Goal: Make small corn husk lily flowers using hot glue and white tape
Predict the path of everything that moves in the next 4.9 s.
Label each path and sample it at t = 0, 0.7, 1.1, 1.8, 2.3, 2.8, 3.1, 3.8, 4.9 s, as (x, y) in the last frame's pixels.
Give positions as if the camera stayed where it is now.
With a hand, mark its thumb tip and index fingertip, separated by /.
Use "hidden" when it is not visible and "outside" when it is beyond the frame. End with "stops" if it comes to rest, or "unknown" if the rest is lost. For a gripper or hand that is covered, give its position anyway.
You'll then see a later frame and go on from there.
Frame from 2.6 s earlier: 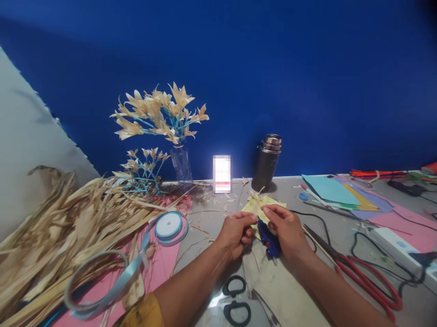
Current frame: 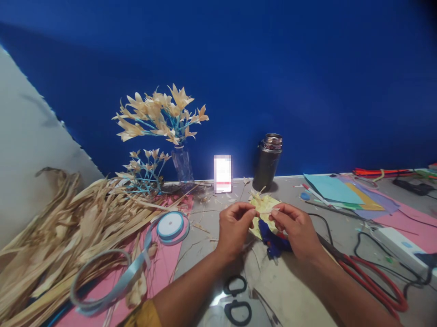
small corn husk flower on a thin stem: (264, 214) (265, 218) (261, 216) (262, 220) (257, 225) (250, 240) (239, 253) (225, 243) (214, 229)
left hand: (257, 211)/(257, 211) (268, 220)/(260, 221) (261, 218)/(257, 219) (265, 220)/(260, 225) (260, 234)/(256, 229) (220, 237)/(217, 254) (239, 258)/(234, 258) (227, 251)/(221, 254) (215, 233)/(212, 238)
right hand: (270, 210)/(272, 220) (266, 212)/(269, 224) (269, 210)/(266, 219) (262, 215)/(266, 227) (261, 218)/(266, 233) (253, 227)/(258, 241) (239, 243)/(246, 258) (240, 201)/(240, 204) (227, 240)/(217, 247)

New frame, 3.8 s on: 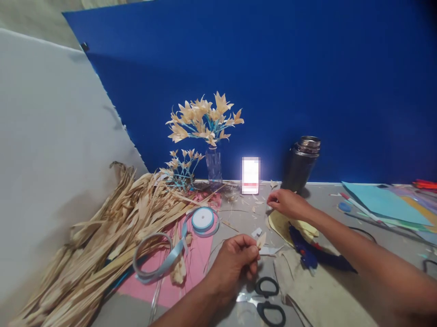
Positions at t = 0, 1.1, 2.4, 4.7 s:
blue hot glue gun: (315, 254) (315, 254) (310, 251) (318, 244)
small corn husk flower on a thin stem: (261, 242) (248, 226) (271, 206) (274, 207)
left hand: (265, 248)/(255, 251) (249, 231)/(247, 234) (268, 212)/(267, 212) (281, 209)/(271, 210)
right hand: (270, 203)/(269, 206) (262, 238)/(252, 243) (319, 253)/(312, 244) (316, 256)/(306, 244)

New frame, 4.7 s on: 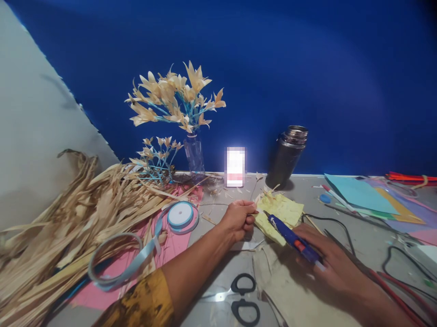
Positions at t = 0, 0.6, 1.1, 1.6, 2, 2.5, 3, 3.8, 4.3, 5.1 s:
blue hot glue gun: (296, 242) (299, 241) (298, 240) (296, 237) (297, 243) (298, 244) (297, 241) (292, 254) stops
small corn husk flower on a thin stem: (256, 202) (255, 199) (255, 198) (254, 196) (259, 202) (253, 195) (253, 193) (273, 216) (277, 211) (277, 216)
left hand: (263, 204)/(252, 205) (258, 202)/(251, 204) (259, 201)/(250, 204) (260, 199)/(250, 201) (265, 206)/(255, 206) (259, 197)/(250, 201) (259, 194)/(250, 199) (273, 214)/(275, 219) (280, 215)/(267, 211) (275, 221)/(275, 219)
right hand: (294, 252)/(285, 239) (297, 251)/(289, 240) (295, 250)/(289, 240) (291, 245)/(285, 237) (293, 253)/(286, 241) (301, 248)/(287, 239) (295, 246)/(286, 235) (274, 217)/(274, 223) (289, 203)/(288, 207) (288, 206)/(287, 207)

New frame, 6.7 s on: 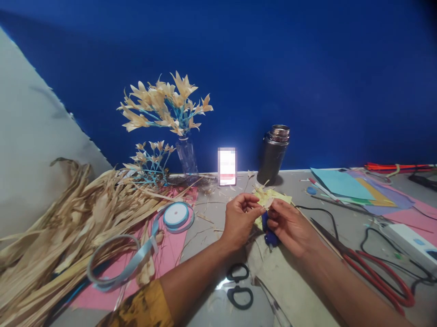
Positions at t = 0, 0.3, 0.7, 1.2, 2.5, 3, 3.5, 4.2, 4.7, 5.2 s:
small corn husk flower on a thin stem: (266, 204) (265, 204) (264, 205) (265, 207) (262, 201) (245, 209) (251, 228) (250, 233) (249, 227) (240, 222)
left hand: (266, 209)/(259, 202) (265, 209)/(258, 202) (263, 207)/(256, 201) (269, 210)/(262, 211) (265, 205)/(257, 213) (252, 216)/(242, 222) (251, 228)/(249, 229) (249, 233)/(250, 232) (246, 225)/(247, 231) (245, 224)/(240, 229)
right hand: (270, 201)/(273, 203) (270, 204)/(272, 204) (269, 203)/(271, 205) (267, 203)/(269, 210) (267, 204)/(265, 209) (267, 206)/(262, 212) (255, 227)/(253, 226) (257, 229)/(255, 236) (259, 226)/(257, 234) (258, 225)/(258, 233)

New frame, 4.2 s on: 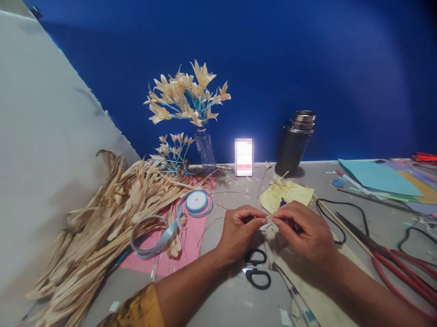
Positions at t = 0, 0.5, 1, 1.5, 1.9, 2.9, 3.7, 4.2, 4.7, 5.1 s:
small corn husk flower on a thin stem: (268, 220) (267, 215) (259, 209) (229, 203) (231, 210) (225, 205) (224, 206) (230, 214) (225, 208) (232, 214)
small corn husk petal: hidden hidden hidden hidden hidden hidden (238, 209) (235, 224) stops
left hand: (267, 220)/(268, 220) (265, 212)/(265, 218) (264, 211)/(258, 216) (230, 207)/(224, 214) (232, 209)/(227, 222) (227, 206)/(222, 216) (226, 208)/(224, 214) (232, 214)/(228, 219) (228, 212)/(223, 217) (234, 215)/(229, 222)
right hand: (276, 217)/(274, 223) (278, 214)/(276, 222) (277, 214)/(276, 221) (277, 208)/(275, 215) (284, 205)/(281, 207) (255, 189)/(253, 189) (246, 211)/(238, 212) (236, 227)/(238, 228) (237, 223)/(242, 230) (237, 225)/(242, 233)

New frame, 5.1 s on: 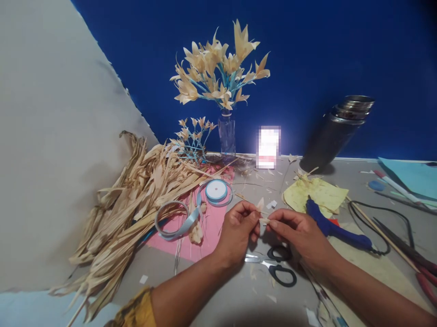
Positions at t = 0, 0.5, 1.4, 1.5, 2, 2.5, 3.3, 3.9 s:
small corn husk flower on a thin stem: (260, 208) (257, 206) (261, 209) (261, 209) (260, 205) (263, 210) (271, 216) (293, 227)
left hand: (264, 211)/(256, 216) (262, 210)/(252, 212) (267, 216)/(256, 217) (266, 215)/(255, 216) (265, 214)/(255, 215) (267, 216)/(256, 217) (271, 221)/(266, 223) (293, 231)/(295, 237)
right hand: (266, 221)/(268, 229) (265, 226)/(266, 228) (271, 229)/(272, 233) (270, 230)/(272, 233) (269, 221)/(272, 228) (270, 229)/(268, 221) (300, 227)/(299, 231) (291, 233)/(295, 234)

